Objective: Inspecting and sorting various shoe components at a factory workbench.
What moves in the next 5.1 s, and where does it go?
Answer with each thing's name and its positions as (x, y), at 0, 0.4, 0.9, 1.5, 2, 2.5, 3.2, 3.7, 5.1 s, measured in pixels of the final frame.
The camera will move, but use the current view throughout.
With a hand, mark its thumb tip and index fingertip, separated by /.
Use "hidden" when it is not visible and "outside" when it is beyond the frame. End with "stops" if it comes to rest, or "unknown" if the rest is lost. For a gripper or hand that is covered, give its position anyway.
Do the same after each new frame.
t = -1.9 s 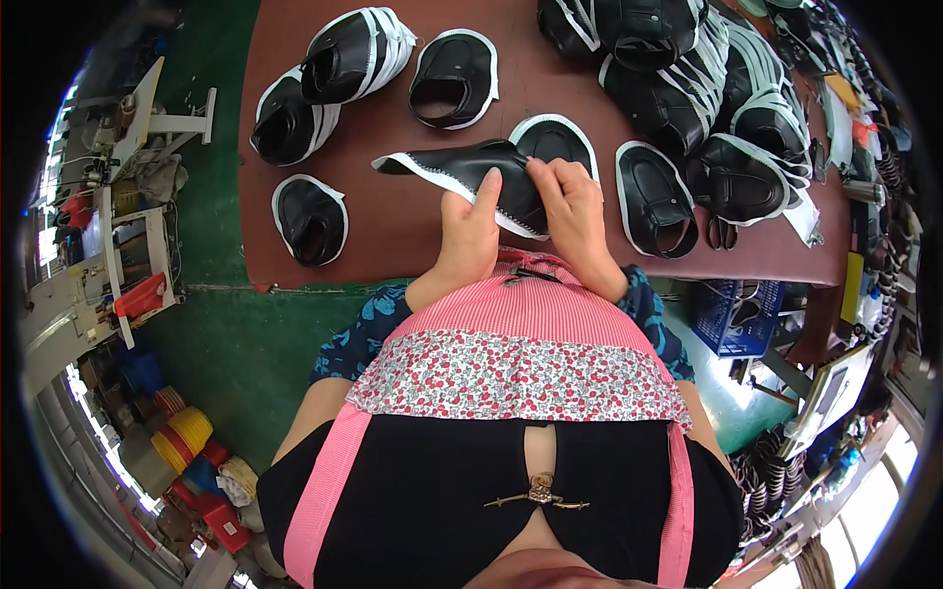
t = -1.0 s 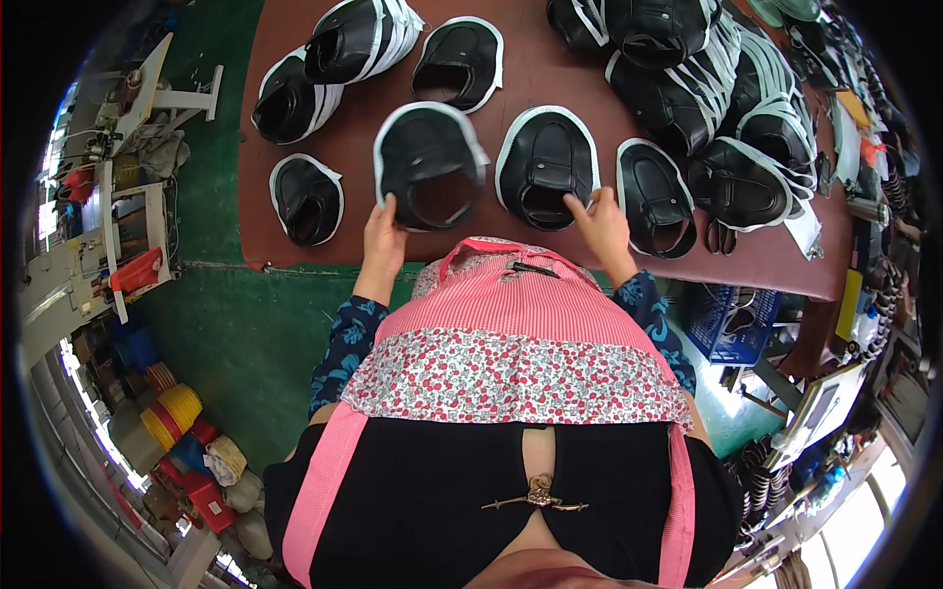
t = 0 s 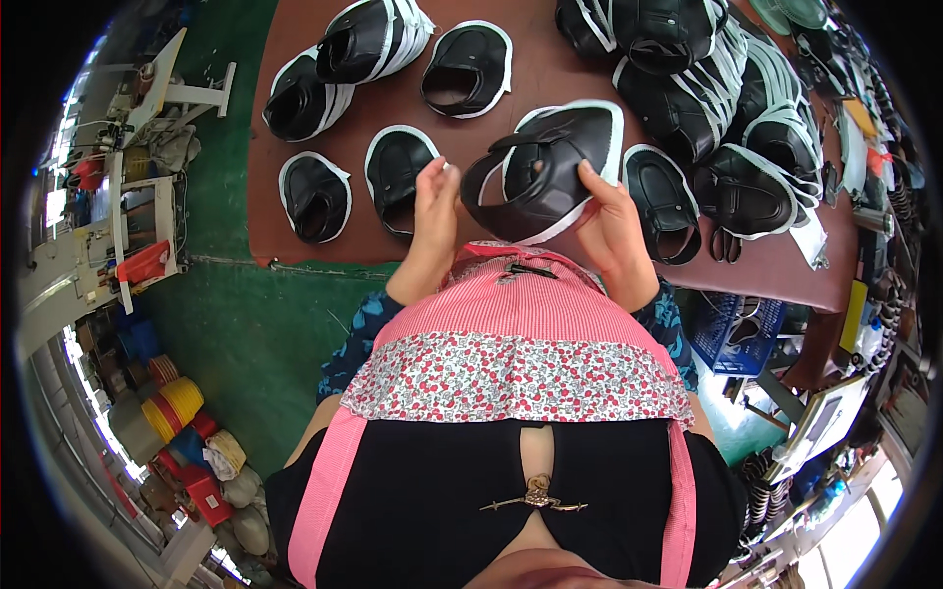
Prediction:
black shoe upper with white edging: (548, 174) (444, 170) (405, 169) stops
black shoe upper with white edging: hidden (559, 168) (525, 173) (544, 172) (541, 118) (432, 51) (403, 45) stops
black shoe upper with white edging: (663, 202) (663, 202) (663, 202) (663, 202) (663, 202) (640, 177) (564, 140) (549, 158) (552, 186)
left hand: (456, 167)/(470, 167) (468, 238)/(453, 232) (483, 183)/(496, 188) (461, 181)/(466, 165) (521, 178)/(522, 164) (444, 90)/(431, 67) (532, 163)/(548, 133) (524, 128)/(527, 119) (545, 129)/(535, 142)
right hand: (588, 164)/(567, 151) (574, 183)/(580, 177) (579, 206)/(583, 189) (587, 156)/(560, 147) (618, 178)/(607, 167) (631, 215)/(654, 196) (648, 169)/(658, 151) (579, 199)/(573, 180) (590, 136)/(587, 158)

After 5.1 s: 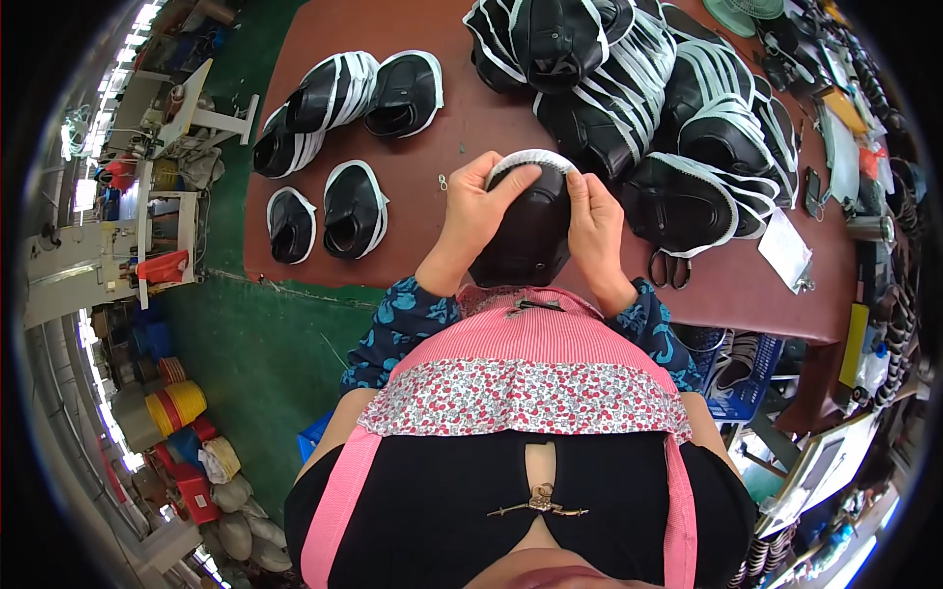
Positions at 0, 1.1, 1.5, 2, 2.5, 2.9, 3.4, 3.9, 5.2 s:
black shoe upper with white edging: (528, 218) (498, 199) (544, 206) (431, 144) (406, 71) (391, 91) stops
black shoe upper with white edging: (558, 37) (558, 37) (558, 37) (558, 37) (558, 37) (558, 37) (597, 29) (643, 111) (594, 152)
stack of black shoe uppers: (494, 44) (494, 44) (494, 44) (494, 44) (494, 44) (494, 44) (511, 18) (520, 36) (436, 191)
left hand: (527, 169)/(520, 182) (447, 135)/(466, 150) (511, 224)/(509, 225) (453, 198)/(439, 191) (429, 82)/(409, 75) (530, 95)/(522, 79) (539, 93)/(542, 71) (547, 70)/(552, 78) (560, 184)/(554, 190)
right hand: (571, 174)/(571, 196) (551, 187)/(537, 197) (581, 194)/(562, 195) (534, 206)/(519, 205) (602, 238)/(594, 238) (628, 105)/(663, 96) (613, 94)/(621, 86) (723, 167)/(706, 158) (574, 207)/(576, 182)

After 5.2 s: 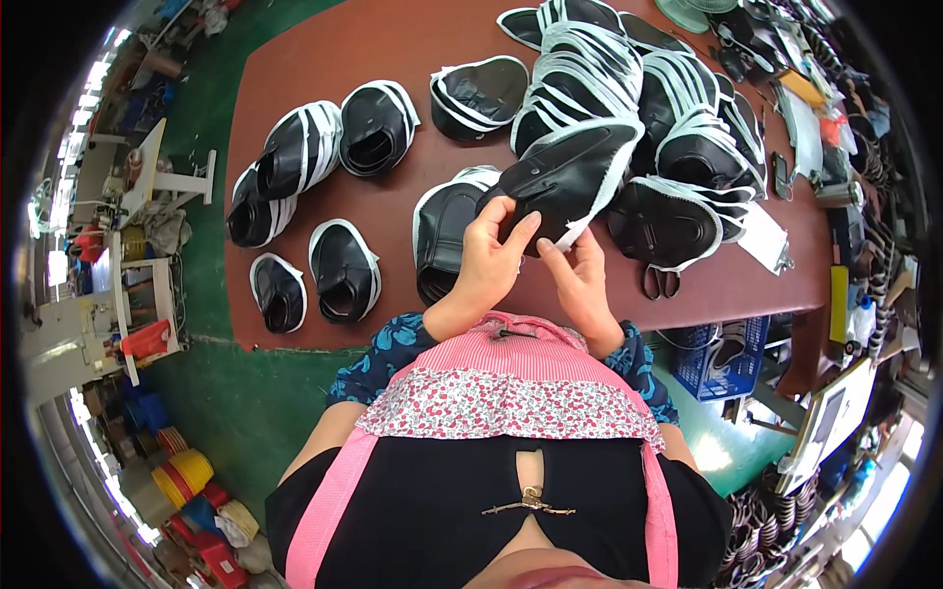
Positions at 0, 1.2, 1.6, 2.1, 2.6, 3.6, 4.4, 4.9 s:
black shoe upper with white edging: (563, 180) (531, 210) (536, 195) (524, 224) (518, 229) (384, 132) stops
black shoe upper with white edging: hidden hidden hidden hidden hidden (487, 242) (507, 235) (474, 203)
black shoe upper with white edging: hidden hidden hidden hidden hidden hidden (519, 254) (552, 217)
left hand: (535, 216)/(531, 220) (513, 253)/(510, 263) (521, 279)/(521, 263) (465, 225)/(489, 218) (457, 242)/(455, 223) (447, 222)/(439, 224) (442, 216)/(457, 212) (449, 229)/(454, 221)
right hand: (550, 234)/(549, 210) (548, 233)/(547, 211) (577, 214)/(571, 189) (597, 212)/(572, 209) (557, 209)/(539, 192) (522, 288)/(536, 233) (568, 215)/(537, 205) (580, 208)/(559, 193)

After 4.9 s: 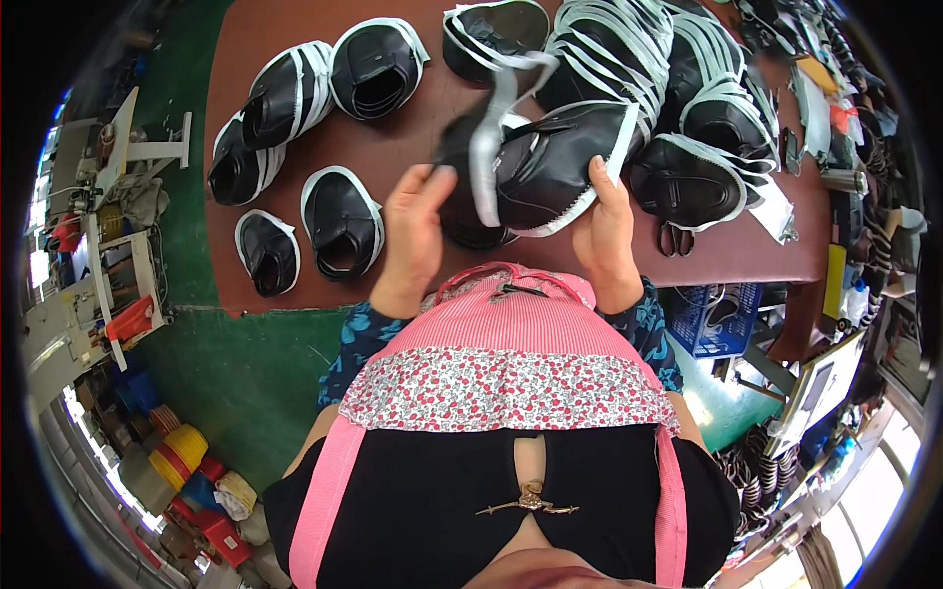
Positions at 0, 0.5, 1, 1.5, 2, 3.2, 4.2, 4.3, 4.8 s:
black shoe upper with white edging: (479, 147) (460, 166) (510, 169) (466, 184) (440, 171) (347, 225) stops
black shoe upper with white edging: (567, 166) (569, 149) (541, 167) (525, 173) (538, 182) (542, 220) (562, 205) (567, 201) (495, 182)
left hand: (449, 177)/(455, 167) (474, 225)/(470, 196) (516, 231)/(502, 201) (454, 190)/(472, 178) (439, 191)/(449, 173) (467, 215)/(449, 231) (471, 204)/(472, 196) (471, 204)/(475, 194) (473, 219)/(479, 219)
right hand: (601, 158)/(576, 140) (609, 156)/(581, 141) (536, 176)/(522, 168) (537, 175)/(519, 178) (545, 191)/(536, 184) (514, 176)/(531, 151) (523, 178)/(540, 164) (504, 200)/(519, 191) (497, 226)/(492, 215)

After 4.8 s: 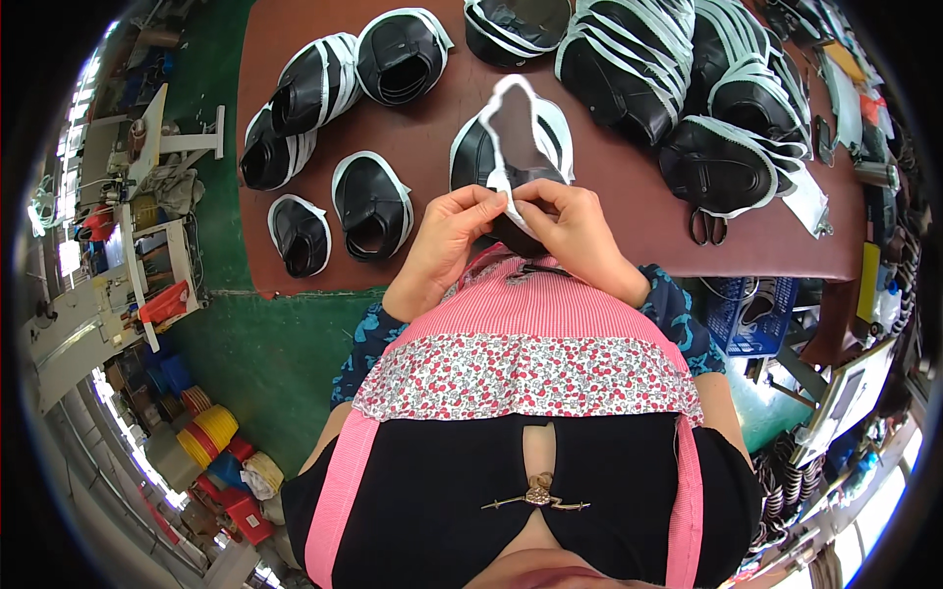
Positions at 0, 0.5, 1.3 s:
black shoe upper with white edging: (519, 162) (526, 152) (542, 165)
left hand: (497, 199)/(503, 199) (502, 209)/(498, 212) (525, 224)/(509, 226)
right hand: (521, 206)/(516, 196) (524, 212)/(525, 209) (541, 223)/(542, 221)

